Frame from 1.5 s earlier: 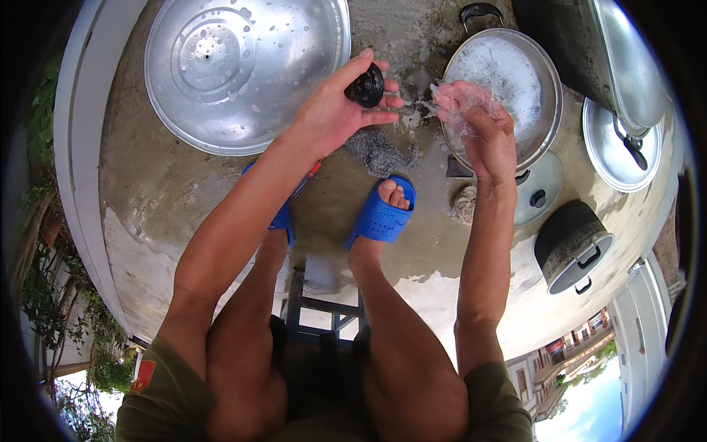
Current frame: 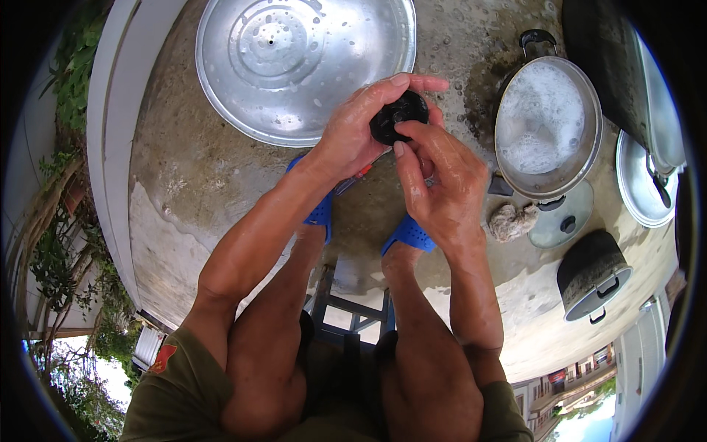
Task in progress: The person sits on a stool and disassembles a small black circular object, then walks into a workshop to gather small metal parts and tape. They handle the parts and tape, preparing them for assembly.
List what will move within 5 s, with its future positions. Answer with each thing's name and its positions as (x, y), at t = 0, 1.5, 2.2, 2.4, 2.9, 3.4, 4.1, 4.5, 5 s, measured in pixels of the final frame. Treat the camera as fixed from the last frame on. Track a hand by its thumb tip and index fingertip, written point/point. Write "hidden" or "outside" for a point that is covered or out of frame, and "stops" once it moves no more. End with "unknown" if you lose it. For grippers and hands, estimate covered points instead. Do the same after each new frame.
black plastic lid knob: hidden (367, 126) (374, 134) (378, 132) (380, 135) (384, 140) (438, 216) (450, 212) (405, 144)
black plastic knob base disc: (399, 117) (439, 125) (411, 147) (418, 140) (421, 133) (442, 139) (508, 150) (512, 154) (468, 162)
left hand: (396, 72)/(443, 84) (373, 93)/(390, 101) (406, 133)/(403, 132) (407, 139)/(403, 129) (402, 125)/(408, 124) (383, 94)/(421, 121) (456, 172)/(518, 171) (460, 166)/(521, 157) (403, 107)/(448, 98)
right hand: (405, 146)/(402, 132) (461, 120)/(465, 130) (432, 158)/(430, 164) (471, 192)/(478, 187) (466, 189)/(462, 181) (449, 143)/(447, 154) (514, 160)/(504, 171) (515, 165)/(506, 182) (482, 161)/(479, 179)

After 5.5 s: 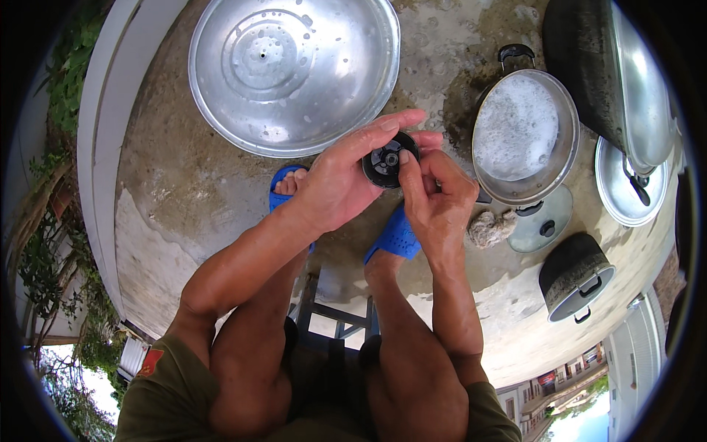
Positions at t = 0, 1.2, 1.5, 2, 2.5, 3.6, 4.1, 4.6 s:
black plastic knob base disc: (390, 159) (198, 269) (177, 292) (175, 311) (160, 315) (161, 323) (175, 353) (165, 411)
left hand: (384, 128)/(423, 115) (193, 272)/(196, 224) (161, 292)/(165, 264) (160, 313)/(159, 295) (160, 320)/(144, 294) (164, 331)/(146, 303) (183, 359)/(156, 339) (173, 414)/(145, 407)
right hand: (405, 157)/(420, 181) (419, 224)/(418, 220) (417, 228)/(416, 223) (430, 246)/(429, 238) (416, 252)/(414, 250) (422, 255)/(418, 254) (429, 252)/(424, 248) (437, 250)/(432, 247)

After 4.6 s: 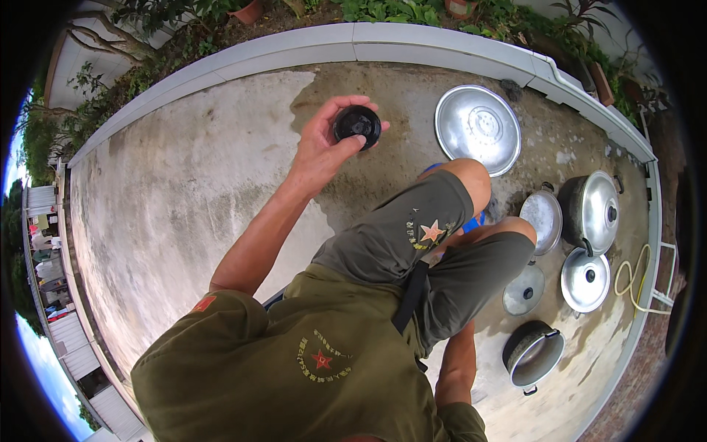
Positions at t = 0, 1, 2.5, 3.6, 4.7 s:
black plastic knob base disc: (357, 127) (354, 127) (473, 224) (500, 266) (501, 274)
left hand: (362, 138)/(367, 100) (355, 125)/(364, 101) (474, 228)/(478, 228) (502, 272)/(504, 269) (503, 277)/(502, 276)
right hand: (463, 276)/(458, 276) (457, 277)/(452, 278) (475, 274)/(479, 270) (506, 285)/(505, 285) (507, 286)/(508, 288)

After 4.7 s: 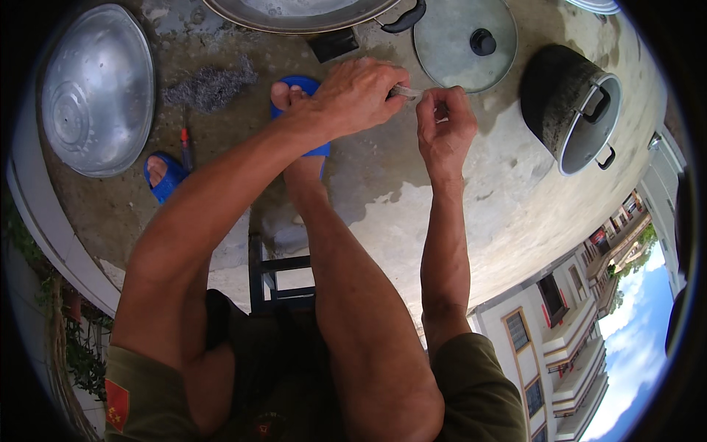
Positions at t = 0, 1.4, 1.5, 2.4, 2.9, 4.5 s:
black plastic knob base disc: (390, 93) (365, 84) (366, 85) (354, 90) (393, 108) (389, 102)
crumpled off-white rag: (407, 92) (403, 66) (403, 66) (395, 83) (387, 76) (356, 85)
left hand: (400, 96)/(399, 87) (350, 95)/(382, 65) (352, 96)/(384, 65) (344, 92)/(372, 70) (379, 112)/(396, 103) (378, 104)/(401, 87)
right hand: (426, 95)/(430, 99) (375, 92)/(378, 89) (376, 90)/(380, 88) (432, 97)/(434, 94) (423, 84)/(427, 86) (394, 108)/(399, 104)

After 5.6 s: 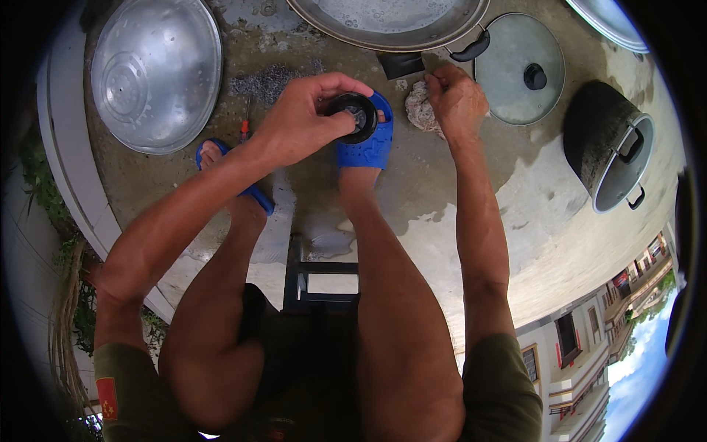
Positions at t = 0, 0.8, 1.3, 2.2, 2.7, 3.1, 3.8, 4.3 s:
black plastic knob base disc: (350, 117) (264, 118) (251, 120) (258, 120) (258, 119) (255, 118) (251, 121) (248, 115)
left hand: (354, 119)/(373, 96) (265, 126)/(266, 86) (251, 130)/(254, 90) (253, 132)/(257, 91) (252, 132)/(259, 93) (244, 121)/(255, 91) (247, 119)/(247, 87) (244, 126)/(241, 86)
right hand: (431, 76)/(439, 76) (349, 110)/(348, 104) (277, 118)/(276, 115) (266, 122)/(259, 116) (258, 125)/(246, 122) (255, 125)/(248, 122) (262, 121)/(253, 115) (287, 107)/(272, 92)

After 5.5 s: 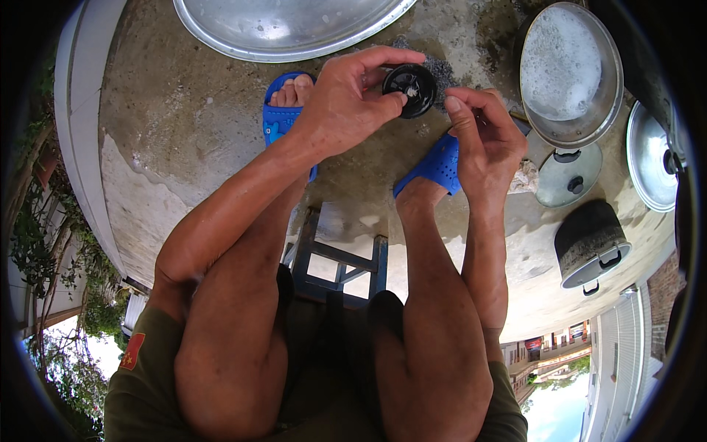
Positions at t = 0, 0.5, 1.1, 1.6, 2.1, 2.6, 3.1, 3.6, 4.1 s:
black plastic knob base disc: (410, 91) (412, 92) (416, 94) (413, 94) (411, 90) (412, 90) (414, 92) (415, 96) (393, 94)
left hand: (401, 101)/(422, 61) (403, 101)/(426, 63) (405, 103)/(430, 66) (403, 102)/(427, 66) (403, 98)/(421, 61) (405, 100)/(423, 60) (405, 100)/(427, 64) (407, 102)/(426, 66) (384, 95)/(398, 60)
right hand: (453, 102)/(453, 93) (437, 108)/(440, 90) (430, 106)/(431, 98) (429, 107)/(429, 97) (460, 104)/(456, 83) (455, 106)/(454, 94) (427, 109)/(431, 95) (432, 104)/(436, 100) (465, 119)/(457, 121)

